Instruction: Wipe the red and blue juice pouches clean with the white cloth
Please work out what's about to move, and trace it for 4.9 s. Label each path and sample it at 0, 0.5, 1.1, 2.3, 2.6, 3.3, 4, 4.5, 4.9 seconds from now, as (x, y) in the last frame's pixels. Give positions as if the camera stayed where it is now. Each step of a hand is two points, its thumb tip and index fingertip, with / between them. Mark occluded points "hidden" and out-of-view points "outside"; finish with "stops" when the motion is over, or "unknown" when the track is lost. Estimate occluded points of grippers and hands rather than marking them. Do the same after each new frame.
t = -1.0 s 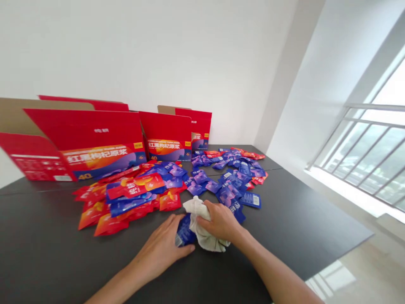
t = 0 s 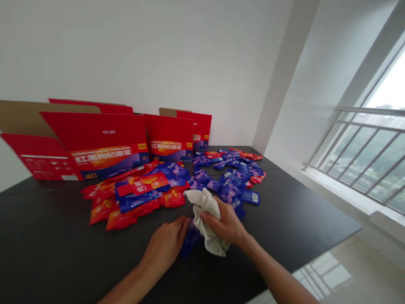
white cloth: (209, 221) (199, 239) (199, 247) (201, 223) (196, 231) (232, 187) (229, 190) (229, 190) (233, 185)
blue juice pouch: (192, 236) (188, 244) (195, 229) (191, 222) (190, 221) (166, 181) (175, 199) stops
red juice pouch: (175, 198) (175, 198) (175, 198) (175, 198) (175, 198) (175, 198) (175, 198) (180, 200) (203, 197)
left hand: (187, 223)/(188, 229) (186, 228)/(187, 229) (194, 248)/(196, 231) (191, 237)/(193, 219) (192, 234)/(193, 216) (157, 189)/(153, 177) (186, 192)/(187, 179) (188, 182)/(192, 183) (192, 207)/(200, 202)
right hand: (203, 216)/(204, 212) (196, 232)/(199, 221) (196, 237)/(198, 225) (199, 219)/(201, 210) (195, 226)/(195, 214) (230, 176)/(227, 181) (225, 180)/(222, 182) (226, 179)/(222, 182) (232, 174)/(227, 176)

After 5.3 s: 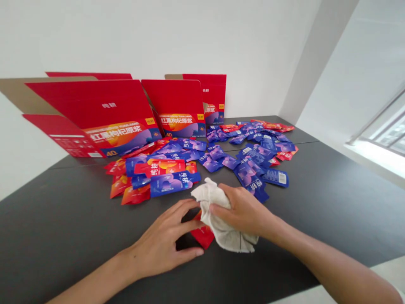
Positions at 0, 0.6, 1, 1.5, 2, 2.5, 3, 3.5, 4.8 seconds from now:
white cloth: (223, 218) (207, 236) (211, 227) (224, 208) (236, 178) (236, 181) (231, 186) (231, 183) (215, 215)
blue juice pouch: (172, 183) (172, 183) (172, 183) (172, 183) (172, 183) (174, 194) (169, 202) (183, 195) (204, 210)
red juice pouch: (204, 234) (211, 211) (199, 221) (204, 217) (201, 192) (193, 159) stops
left hand: (199, 245)/(207, 226) (204, 233)/(200, 195) (205, 233)/(197, 190) (203, 232)/(198, 191) (193, 205)/(194, 178) (183, 187)/(183, 162) (183, 200)/(179, 179) (180, 179)/(174, 182) (203, 206)/(199, 214)
right hand: (215, 204)/(217, 200) (206, 225)/(207, 208) (208, 222)/(209, 207) (213, 212)/(214, 200) (233, 171)/(237, 168) (231, 173)/(234, 172) (225, 179)/(228, 176) (227, 176)/(228, 174) (214, 206)/(215, 194)

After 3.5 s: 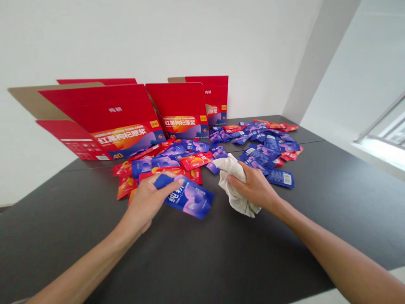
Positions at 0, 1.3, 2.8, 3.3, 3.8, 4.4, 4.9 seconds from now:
white cloth: (235, 185) (220, 217) (246, 183) (243, 185) (242, 186) (240, 183) (227, 208)
blue juice pouch: (187, 197) (210, 212) (211, 204) (219, 183) stops
red juice pouch: (157, 174) (157, 174) (157, 174) (157, 174) (175, 176) (209, 214) (207, 229)
left hand: (184, 181)/(179, 184) (208, 208)/(203, 216) (197, 201)/(188, 215) (193, 191)/(193, 184) (180, 185)/(183, 170) (193, 217)/(211, 204) (204, 252)/(208, 212)
right hand: (231, 178)/(232, 175) (219, 208)/(219, 196) (242, 173)/(248, 170) (238, 177)/(243, 174) (236, 178)/(241, 175) (235, 176)/(238, 172) (222, 198)/(226, 195)

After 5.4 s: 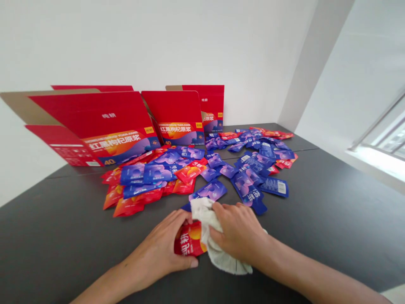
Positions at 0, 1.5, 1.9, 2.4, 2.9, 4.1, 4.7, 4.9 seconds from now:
white cloth: (216, 236) (221, 227) (219, 227) (212, 237) (208, 255) (234, 209) (231, 213) (230, 211)
red juice pouch: (192, 239) (198, 234) (197, 233) (192, 236) (196, 231) (153, 177) (169, 192) (169, 192)
left hand: (195, 261)/(198, 222) (198, 248)/(191, 211) (198, 247)/(190, 208) (197, 246)/(190, 205) (197, 245)/(191, 203) (153, 187)/(143, 175) (194, 182)/(194, 164) (189, 175)/(192, 168)
right hand: (211, 229)/(213, 215) (213, 223)/(215, 208) (211, 225)/(214, 210) (209, 235)/(211, 216) (207, 249)/(208, 227) (227, 197)/(232, 192) (223, 201)/(228, 197) (223, 200)/(228, 196)

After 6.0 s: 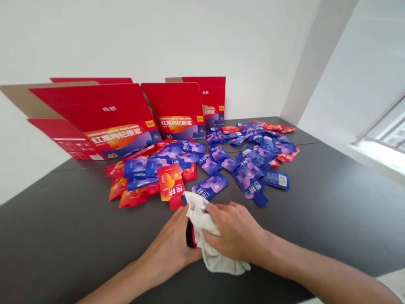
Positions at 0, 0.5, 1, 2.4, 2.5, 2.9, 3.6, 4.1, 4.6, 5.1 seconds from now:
white cloth: (212, 236) (221, 231) (238, 228) (220, 231) (221, 235) (225, 236) (214, 240) (223, 241) (234, 243) (218, 237)
red juice pouch: (195, 236) (203, 231) (210, 229) (202, 232) (200, 232) (201, 232) (197, 236) (201, 233) (205, 232) (199, 232)
left hand: (207, 246)/(206, 214) (206, 248)/(202, 201) (205, 246)/(197, 193) stops
right hand: (210, 227)/(211, 215) (214, 223)/(216, 208) (224, 219)/(225, 208) (217, 226)/(218, 212) (217, 226)/(218, 213) (219, 227)/(220, 213) (209, 237)/(210, 219) (214, 234)/(216, 220) (216, 237)/(220, 225) (213, 234)/(215, 220)

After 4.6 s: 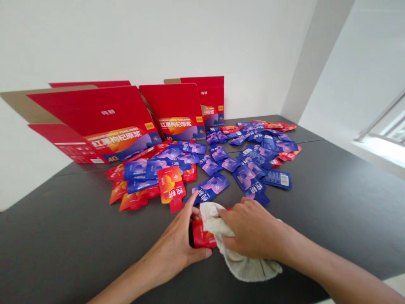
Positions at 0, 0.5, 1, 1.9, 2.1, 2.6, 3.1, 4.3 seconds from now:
white cloth: (235, 245) (219, 239) (216, 248) (242, 199) (240, 201) (238, 209) (230, 178) (229, 171)
red juice pouch: (206, 234) (199, 235) (204, 230) (191, 207) (158, 177) (144, 165) (142, 158) hidden
left hand: (206, 249)/(195, 193) (207, 248)/(195, 192) (207, 248)/(196, 192) (180, 220)/(168, 177) (161, 190)/(135, 157) (146, 167)/(124, 148) (187, 166)/(186, 151) (188, 140)/(185, 145)
right hand: (216, 240)/(220, 227) (213, 236)/(215, 222) (210, 240)/(212, 223) (232, 184)/(238, 183) (230, 187)/(237, 186) (227, 194)/(232, 192) (220, 169)/(221, 167) (221, 165)/(220, 162)

